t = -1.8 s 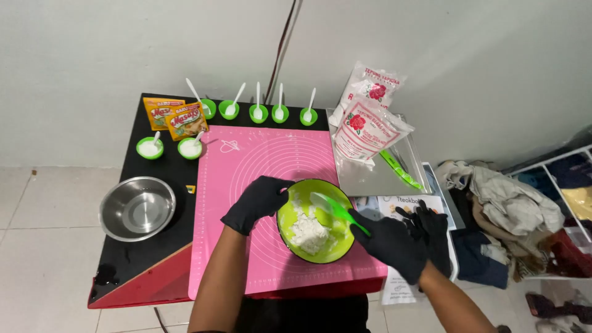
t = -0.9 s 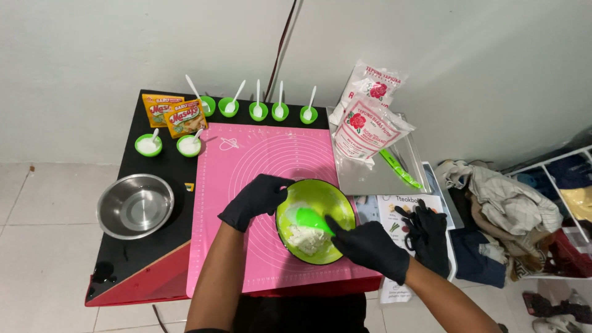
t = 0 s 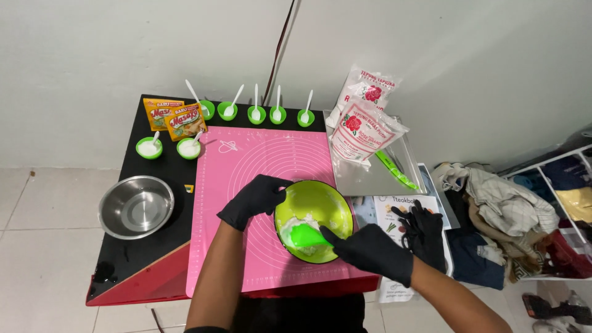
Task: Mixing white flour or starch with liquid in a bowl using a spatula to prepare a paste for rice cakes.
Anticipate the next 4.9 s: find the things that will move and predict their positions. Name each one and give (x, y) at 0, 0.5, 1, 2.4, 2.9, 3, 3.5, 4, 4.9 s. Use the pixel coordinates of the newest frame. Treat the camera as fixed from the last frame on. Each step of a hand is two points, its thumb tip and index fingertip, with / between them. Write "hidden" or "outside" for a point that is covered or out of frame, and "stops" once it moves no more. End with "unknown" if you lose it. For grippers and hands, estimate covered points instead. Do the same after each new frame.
green plastic spatula: (314, 238) (311, 218) (323, 212) (345, 211) (329, 190) (317, 193) (346, 217) (318, 191) (323, 200)
lime green mixing bowl: (314, 221) (315, 222) (316, 223) (316, 216) (315, 216) (313, 215) (313, 212) stops
lump of white dough: (303, 235) (308, 238) (310, 237) (313, 229) (316, 232) (317, 231) (321, 227) (317, 222) (318, 221)
left hand: (284, 193)/(294, 187) (285, 195)/(293, 185) (288, 195)/(295, 185) (285, 197)/(290, 190) (281, 207)/(284, 193) (279, 208)/(282, 195) (283, 216)/(281, 197) stops
right hand: (343, 248)/(321, 230) (329, 236)/(319, 219) (346, 229)/(339, 216) (362, 234)/(360, 221) (353, 215)/(337, 192) (349, 204)/(326, 190) (358, 220)/(347, 212) (348, 207)/(325, 188) (345, 224)/(345, 212)

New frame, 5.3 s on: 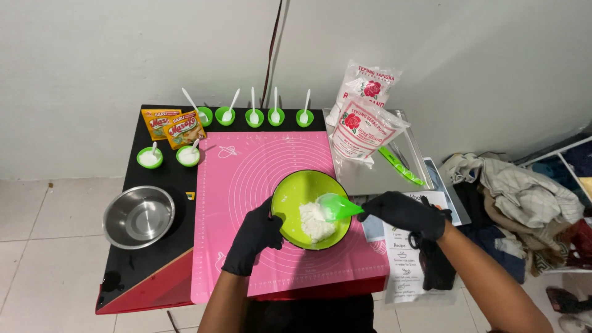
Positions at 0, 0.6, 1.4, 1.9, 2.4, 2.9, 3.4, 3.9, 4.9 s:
green plastic spatula: (346, 208) (337, 200) (319, 164) (300, 163) (286, 159) (298, 161) (312, 171) (290, 162) (289, 164)
left hand: (284, 217)/(278, 197) (285, 217)/(280, 196) (317, 167)/(319, 151) (311, 158)/(313, 158) (291, 148)/(295, 144) (300, 147)/(307, 144) (328, 160)/(331, 150) (281, 107)/(293, 133) (272, 108)/(283, 127)
right hand: (361, 207)/(358, 217) (356, 211)/(354, 203) (331, 167)/(327, 155) (333, 154)/(327, 128) (325, 177)/(319, 160) (317, 176)/(313, 167) (317, 177)/(323, 174) (335, 169)/(333, 144) (318, 197)/(294, 177)

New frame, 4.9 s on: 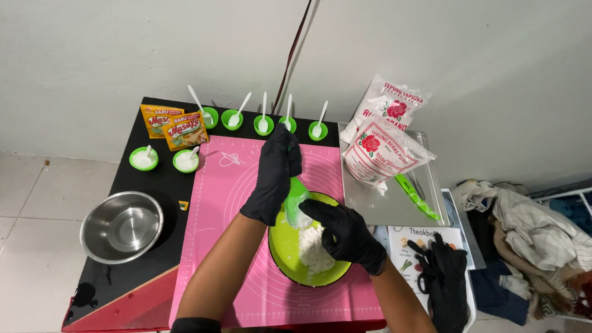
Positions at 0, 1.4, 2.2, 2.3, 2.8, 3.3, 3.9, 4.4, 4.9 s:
green plastic spatula: (296, 190) (293, 186) (300, 188) (300, 188) (306, 192) (303, 194) (302, 193) (307, 198) (307, 198)
left hand: (284, 125)/(294, 147) (268, 118)/(279, 144) (276, 127)/(289, 155) (275, 128)/(289, 155) (289, 136)/(301, 162) (287, 134)/(298, 157) (283, 133)/(295, 157) (288, 130)/(296, 160) (292, 132)/(299, 162)
right hand: (324, 229)/(300, 205) (351, 220)/(336, 203) (319, 231)/(299, 217) (317, 232)/(300, 219) (317, 231)/(300, 221) (327, 227)/(310, 214) (339, 224)/(323, 221) (329, 226)/(320, 216) (326, 218)/(319, 214)

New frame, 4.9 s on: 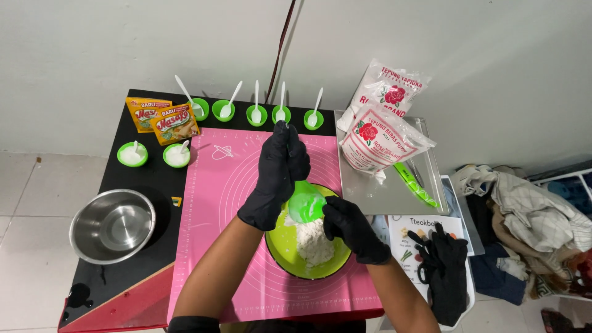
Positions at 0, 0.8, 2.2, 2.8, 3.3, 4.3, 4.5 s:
green plastic spatula: (302, 191) (305, 193) (297, 182) (309, 181) (309, 184) (289, 175) (289, 183)
left hand: (285, 122)/(294, 154) (282, 123)/(290, 157) (260, 123)/(257, 159) (272, 127)/(276, 160) (270, 129)/(276, 161) (231, 116)/(240, 151) (237, 119)/(242, 154)
right hand: (324, 209)/(317, 205) (327, 208)/(327, 213) (315, 245)/(322, 198) (325, 208)/(322, 191) (327, 200)/(332, 192) (321, 227)/(330, 213) (322, 240)/(328, 212)

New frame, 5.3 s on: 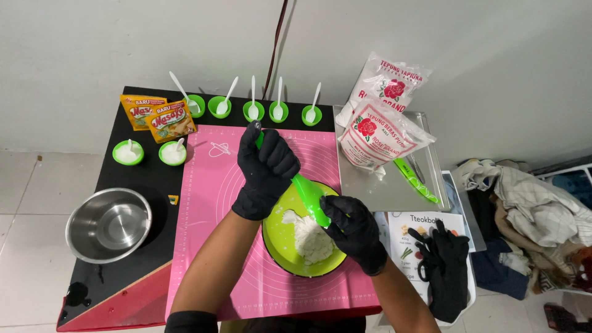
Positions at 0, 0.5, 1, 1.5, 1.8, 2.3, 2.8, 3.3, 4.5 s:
green plastic spatula: (302, 187) (304, 183) (293, 176) (296, 190) (298, 195) (301, 196) (302, 188) (311, 178) (305, 181)
left hand: (257, 125)/(261, 158) (253, 125)/(259, 155) (234, 119)/(243, 149) (250, 122)/(253, 153) (258, 124)/(258, 157) (261, 126)/(261, 158) (250, 126)/(255, 155) (250, 128)/(261, 160) (278, 139)/(283, 169)
right hand: (323, 220)/(319, 204) (333, 221)/(336, 217) (327, 219)/(336, 229) (318, 228)/(318, 211) (315, 238)/(319, 211) (317, 238)/(319, 214) (327, 218)/(333, 214) (336, 202)/(343, 200) (316, 211)/(329, 204)

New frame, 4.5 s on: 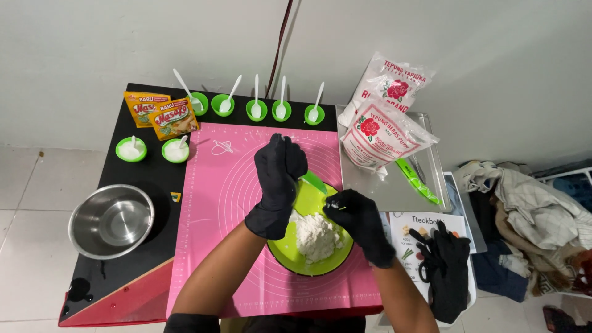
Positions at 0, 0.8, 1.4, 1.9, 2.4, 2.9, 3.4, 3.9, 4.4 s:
green plastic spatula: (310, 179) (292, 183) (294, 183) (294, 183) (293, 182) (293, 183) (293, 182) (295, 181) (303, 186)
left hand: (284, 138)/(288, 167) (277, 117)/(287, 141) (280, 118)/(291, 141) (283, 120)/(294, 141) (279, 119)/(291, 140) (279, 120)/(292, 141) (278, 119)/(292, 139) (280, 121)/(294, 140) (286, 125)/(301, 142)
right hand: (320, 210)/(333, 203) (322, 230)/(323, 217) (328, 220)/(319, 212) (321, 223)/(318, 216) (331, 221)/(326, 203) (324, 227)/(327, 215) (323, 225)/(324, 214) (328, 224)/(328, 211) (311, 216)/(302, 195)

